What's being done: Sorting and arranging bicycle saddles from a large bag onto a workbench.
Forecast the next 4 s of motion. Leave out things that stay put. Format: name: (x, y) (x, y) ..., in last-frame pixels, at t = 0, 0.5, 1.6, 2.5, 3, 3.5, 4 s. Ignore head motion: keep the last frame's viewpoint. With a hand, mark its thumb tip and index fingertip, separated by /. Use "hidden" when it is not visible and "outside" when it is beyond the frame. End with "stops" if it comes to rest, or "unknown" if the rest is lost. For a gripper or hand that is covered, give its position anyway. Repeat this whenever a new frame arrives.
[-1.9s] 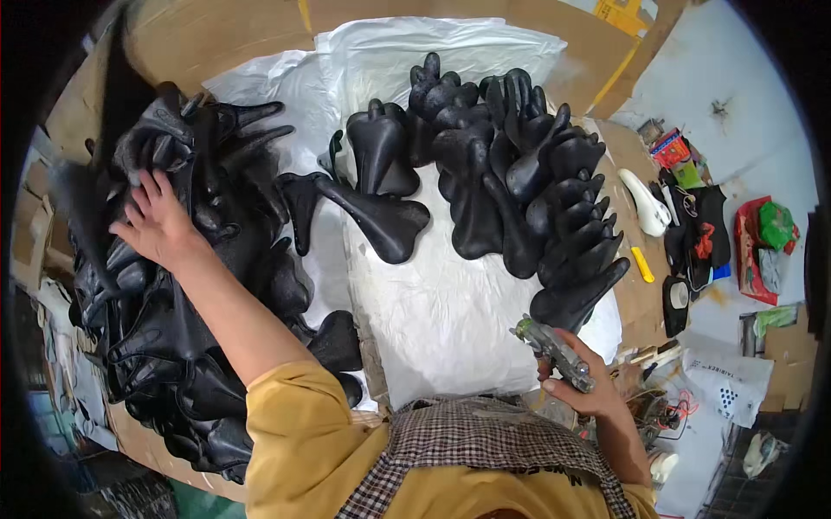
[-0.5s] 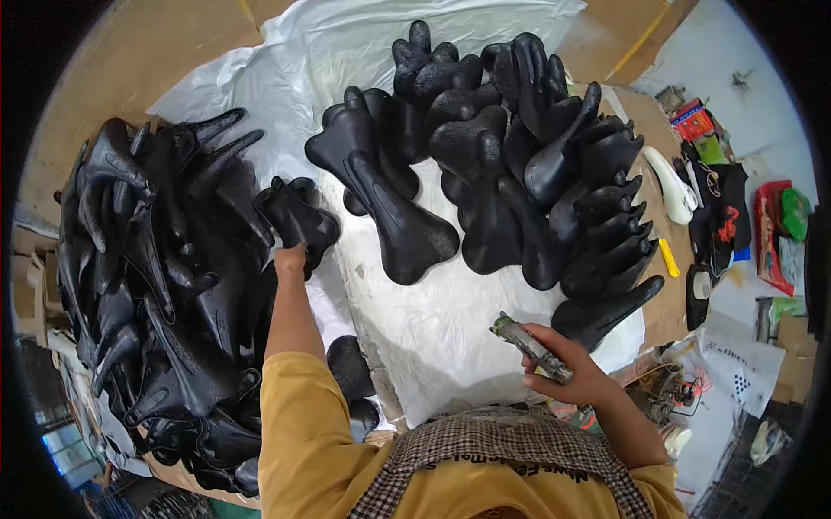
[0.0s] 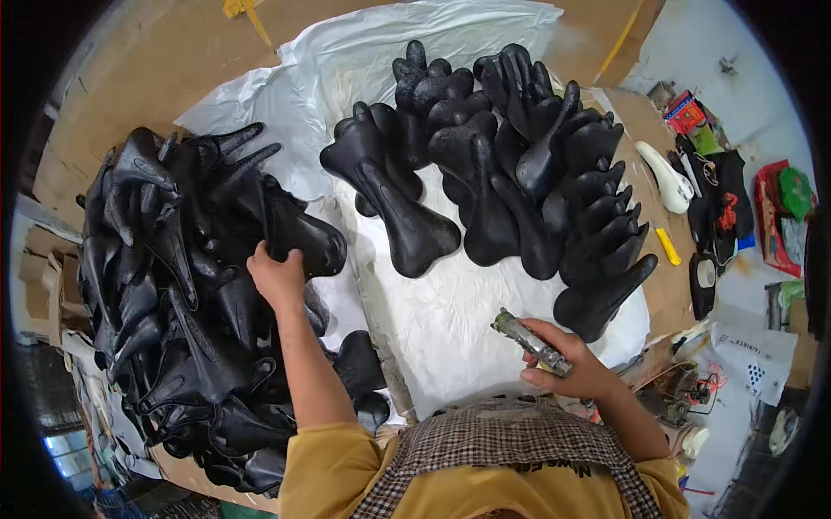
metal spray gun: (532, 344) (564, 374) (573, 383) (588, 409) (608, 439) (612, 450) (600, 441)
black bicycle saddle with cover: (301, 234) (373, 257) (397, 229) (436, 279) (424, 236) (389, 258) (379, 260)
left hand: (293, 255)/(265, 244) (355, 260)/(349, 266) (377, 229)/(389, 226) (384, 260)/(374, 253) (369, 203)/(367, 192) (328, 229)/(325, 215) (321, 239)/(320, 227)
right hand: (526, 378)/(523, 323) (553, 407)/(556, 354) (561, 414)/(566, 362) (572, 439)/(583, 388) (596, 465)/(603, 419) (600, 478)/(608, 431) (593, 468)/(594, 425)

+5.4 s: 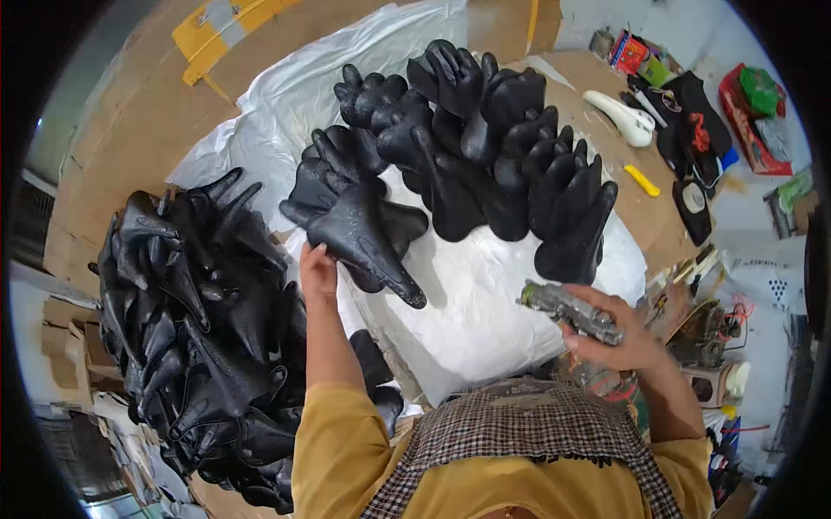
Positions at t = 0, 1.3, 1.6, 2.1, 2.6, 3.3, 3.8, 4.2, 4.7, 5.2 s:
metal spray gun: (571, 313) (510, 261) (519, 264) (543, 311) (529, 277) (549, 196) (505, 192) (497, 219) (502, 242) (580, 294)
black bicycle saddle with cover: (316, 184) (352, 212) (373, 203) (340, 194) (306, 238) (344, 178) (287, 228) (319, 202) (311, 204) hidden
left hand: (322, 247)/(319, 232) (323, 215)/(319, 208) (342, 206)/(340, 198) (317, 201)/(314, 185) (285, 250)/(279, 231) (328, 182)/(326, 176) (282, 244)/(274, 236) (294, 219)/(293, 209) (303, 207)/(300, 201) (295, 216)/(299, 209)
right hand: (571, 344)/(561, 293) (512, 297)/(497, 246) (523, 302)/(508, 247) (548, 345)/(530, 289) (531, 318)/(516, 258) (547, 242)/(543, 184) (501, 235)/(495, 178) (492, 250)/(487, 209) (501, 273)/(492, 226) (575, 332)/(568, 274)

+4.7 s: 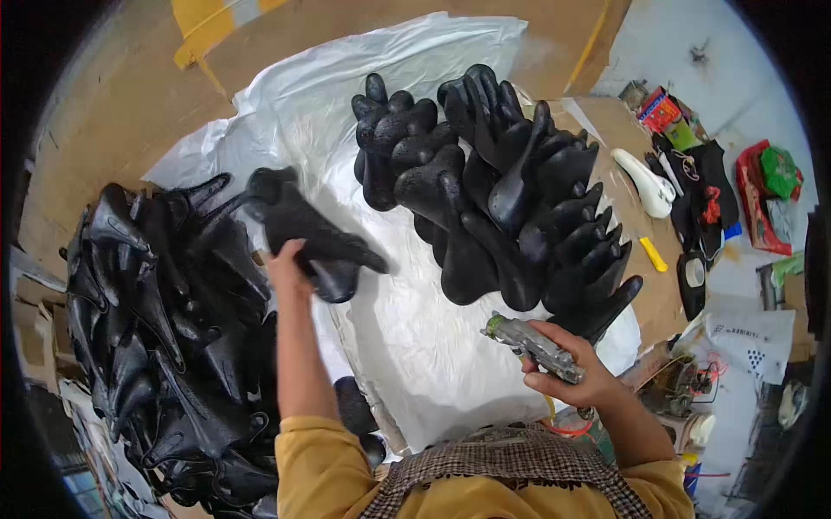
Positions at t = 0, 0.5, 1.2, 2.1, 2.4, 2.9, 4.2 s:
metal spray gun: (534, 348) (597, 407) (633, 444) (634, 428) (643, 448) (682, 488) (713, 416)
black bicycle saddle: (466, 256) (466, 256) (463, 269) (448, 242) (454, 252) (471, 316) (545, 359)
left hand: (298, 240)/(294, 230) (290, 256)/(294, 247) (431, 264)/(436, 253) (423, 251)/(428, 232) (449, 264)/(446, 245) (454, 340)/(450, 293) (539, 380)/(533, 339)
right hand: (528, 382)/(525, 326) (585, 440)/(590, 387) (624, 467)/(633, 426) (627, 451)/(641, 406) (633, 474)/(644, 430) (668, 507)/(688, 470) (705, 435)/(713, 401)

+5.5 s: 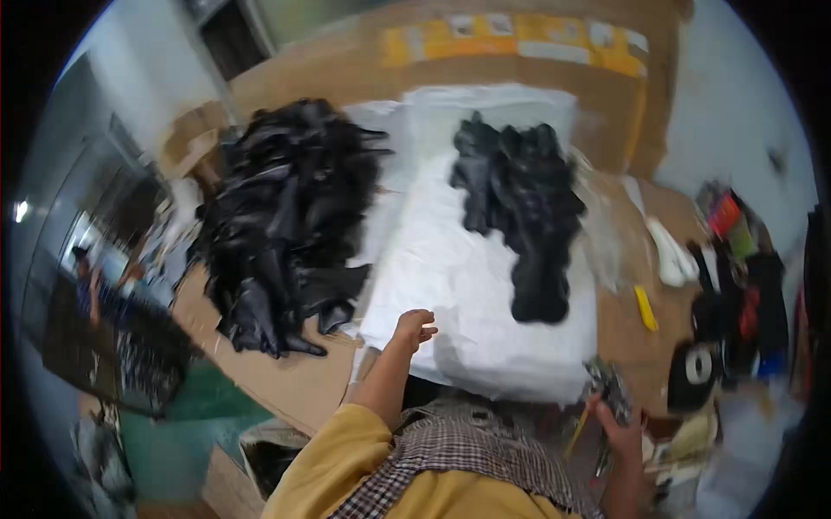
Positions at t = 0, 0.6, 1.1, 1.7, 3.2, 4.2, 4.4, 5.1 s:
metal spray gun: (608, 389) (633, 454) (637, 413) (632, 405) (619, 371) (656, 384) (634, 404) (644, 384)
black bicycle saddle: (541, 279) (541, 279) (531, 269) (531, 227) (541, 254) hidden hidden hidden
left hand: (430, 317)/(429, 312) (486, 287)/(486, 281) (512, 295)/(518, 281) (520, 234)/(517, 215) (527, 275)/(525, 254) (484, 239)/(481, 232) (503, 214)/(500, 202) (501, 224)/(502, 212)
right hand: (597, 406)/(604, 386) (607, 474)/(639, 434) (620, 430)/(636, 400) (623, 425)/(638, 389) (609, 387)/(617, 362) (640, 404)/(656, 364) (616, 422)/(631, 386) (636, 400)/(644, 368)

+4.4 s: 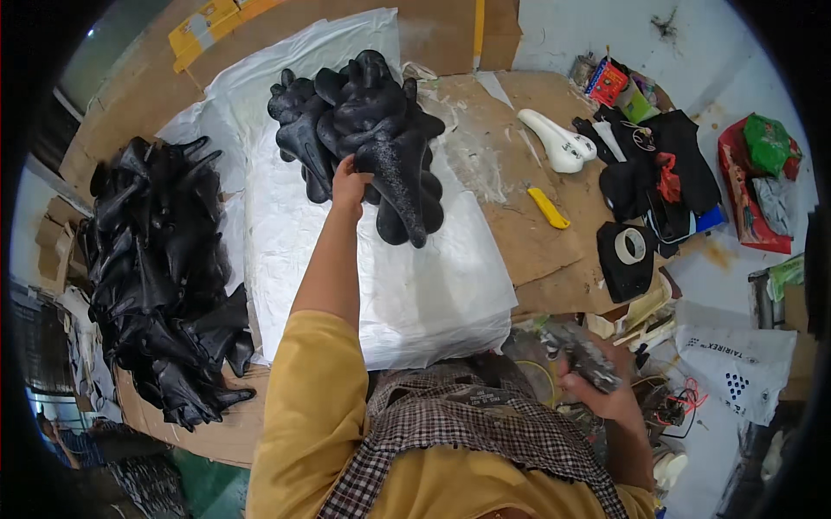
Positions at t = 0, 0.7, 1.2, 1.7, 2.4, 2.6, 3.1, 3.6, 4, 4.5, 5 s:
metal spray gun: (580, 354) (587, 322) (571, 335) (602, 301) (514, 318) (530, 324) (553, 331) (569, 249) (531, 301) (512, 292) (551, 262)
black bicycle saddle with cover: (396, 179) (399, 180) (412, 191) (305, 201) (164, 129) (111, 163) hidden hidden hidden hidden hidden
black bicycle saddle with cover: hidden hidden hidden hidden (389, 168) (389, 168) (395, 173) (286, 144) (364, 120) (376, 131) (269, 93)
left hand: (367, 170)/(361, 158) (367, 184)/(363, 171) (392, 188)/(379, 179) (276, 199)/(269, 179) (126, 152)/(120, 146) (113, 188)/(119, 183) (401, 198)/(395, 187) (298, 205)/(295, 190) (371, 156)/(371, 134) (390, 166)/(383, 148) (249, 165)/(233, 141)
right hand: (565, 381)/(571, 333) (581, 344)/(581, 303) (570, 360)/(570, 316) (582, 338)/(586, 281) (502, 346)/(515, 298) (516, 349)/(534, 303) (536, 363)/(555, 301) (547, 285)/(555, 228) (519, 325)/(529, 286) (501, 319)/(512, 279) (531, 296)/(545, 242)

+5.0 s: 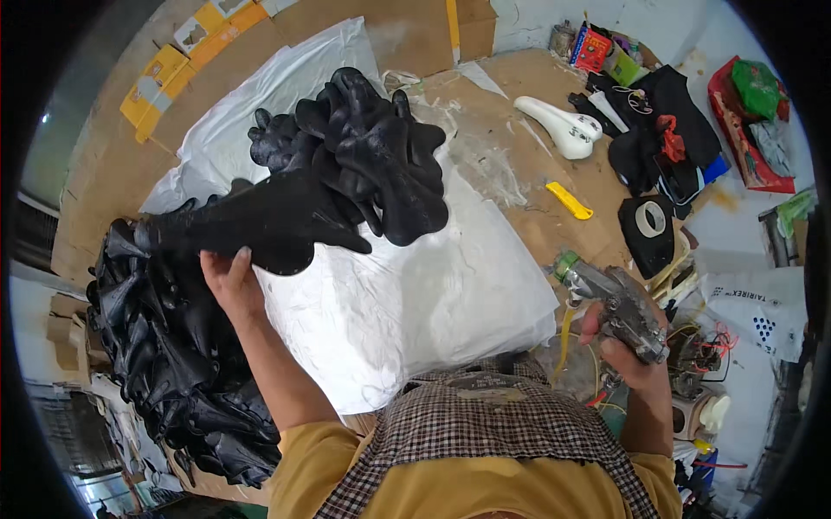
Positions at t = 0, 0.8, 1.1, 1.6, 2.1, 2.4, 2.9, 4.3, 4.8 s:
metal spray gun: (614, 308) (548, 311) (550, 319) (552, 335) (584, 315) (535, 328) (468, 295) (357, 294) (540, 315)
black bicycle saddle with cover: (260, 223) (390, 195) (403, 197) (414, 206) (248, 234) (325, 181) (72, 273) hidden hidden
left hand: (248, 251)/(220, 227) (402, 216)/(402, 189) (405, 207)/(392, 179) (425, 220)/(415, 200) (263, 240)/(258, 210) (347, 178)/(354, 160) (62, 285)/(54, 283) (115, 279)/(120, 273) (280, 220)/(282, 214)
right hand: (602, 349)/(603, 283) (541, 341)/(543, 297) (543, 348)/(548, 302) (542, 364)/(551, 316) (561, 348)/(573, 292) (523, 357)/(529, 315) (468, 324)/(460, 286) (352, 311)/(356, 283) (529, 342)/(545, 292)

